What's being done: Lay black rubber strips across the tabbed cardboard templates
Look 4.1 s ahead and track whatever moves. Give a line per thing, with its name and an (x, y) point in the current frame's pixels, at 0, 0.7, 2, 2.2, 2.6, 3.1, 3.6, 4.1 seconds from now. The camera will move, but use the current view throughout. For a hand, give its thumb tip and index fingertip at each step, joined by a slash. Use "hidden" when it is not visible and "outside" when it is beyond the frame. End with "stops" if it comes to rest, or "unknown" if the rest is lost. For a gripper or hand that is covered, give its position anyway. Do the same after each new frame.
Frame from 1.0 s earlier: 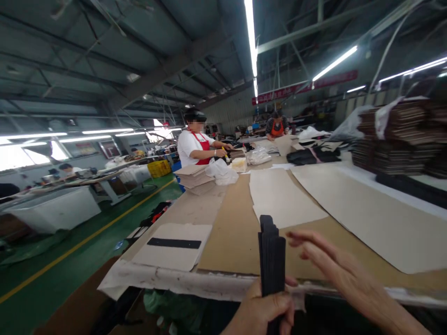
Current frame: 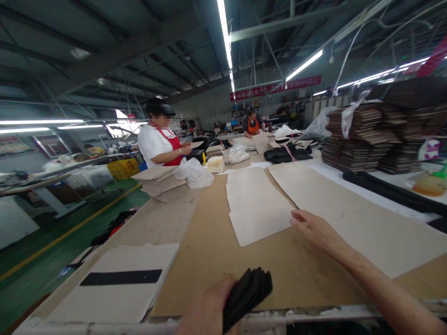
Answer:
bundle of black rubber strips: (238, 298) (210, 276) outside outside outside outside outside (191, 310)
tabbed cardboard template: (264, 223) (263, 222) (267, 271) stops
black rubber strip: hidden hidden hidden hidden (251, 282) (252, 292) (261, 300) (261, 283)
right hand: (291, 221)/(289, 214) (299, 218)/(295, 220) (252, 286)/(242, 270) (257, 286)/(254, 281) (259, 286)/(255, 282) (255, 295)/(254, 295) (292, 271)/(293, 274) (302, 268)/(306, 271)

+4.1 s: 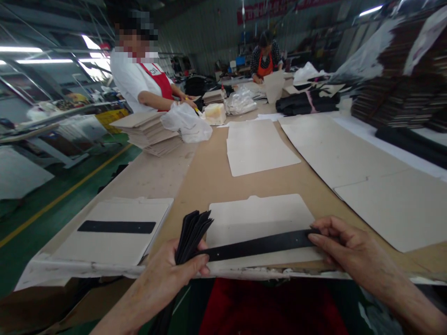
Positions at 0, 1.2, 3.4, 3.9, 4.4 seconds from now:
bundle of black rubber strips: (178, 270) (204, 235) (211, 233) (209, 235) (196, 257)
black rubber strip: (258, 246) (257, 225) (262, 225) stops
left hand: (210, 252)/(204, 250) (217, 227)/(214, 223) (214, 231)/(215, 229) (213, 232)/(213, 230) (207, 247)/(226, 229)
right hand: (309, 234)/(310, 235) (302, 215)/(300, 214) unknown

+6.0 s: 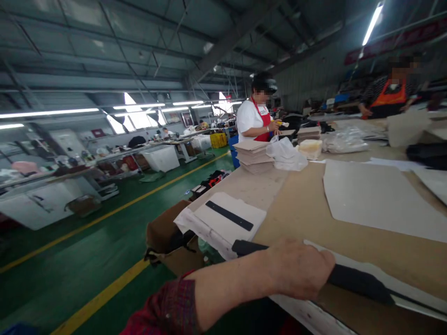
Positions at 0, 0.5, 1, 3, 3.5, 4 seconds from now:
bundle of black rubber strips: (321, 270) (209, 186) (167, 231) hidden hidden (298, 247)
tabbed cardboard template: (370, 277) (266, 190) (224, 220) (227, 213) (224, 215) (224, 215)
black rubber strip: (398, 296) (268, 188) (230, 215) (229, 214) stops
left hand: (315, 277)/(322, 271) (218, 189)/(225, 187) (181, 221)/(187, 218) unknown

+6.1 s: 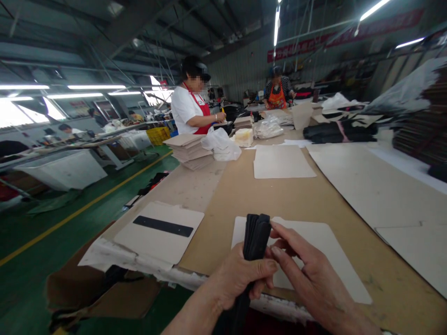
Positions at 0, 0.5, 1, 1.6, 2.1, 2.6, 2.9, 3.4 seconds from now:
bundle of black rubber strips: (248, 270) (253, 273) (244, 273) (249, 283) (225, 276) (226, 242) (222, 249) (225, 249)
black rubber strip: hidden hidden (276, 266) (283, 297) (289, 287) (281, 250) (282, 247) (282, 246)
left hand: (280, 264)/(275, 268) (279, 252)/(277, 271) (274, 261)/(275, 266) (284, 316)/(280, 298) (243, 296)/(248, 292) (245, 249)/(241, 251) (244, 245)/(241, 244) (246, 242)/(241, 242)
right hand: (277, 247)/(269, 226) (288, 249)/(281, 237) (311, 266)/(311, 270) (302, 285)/(300, 289) (346, 275)/(341, 270) (329, 246)/(330, 244) stops

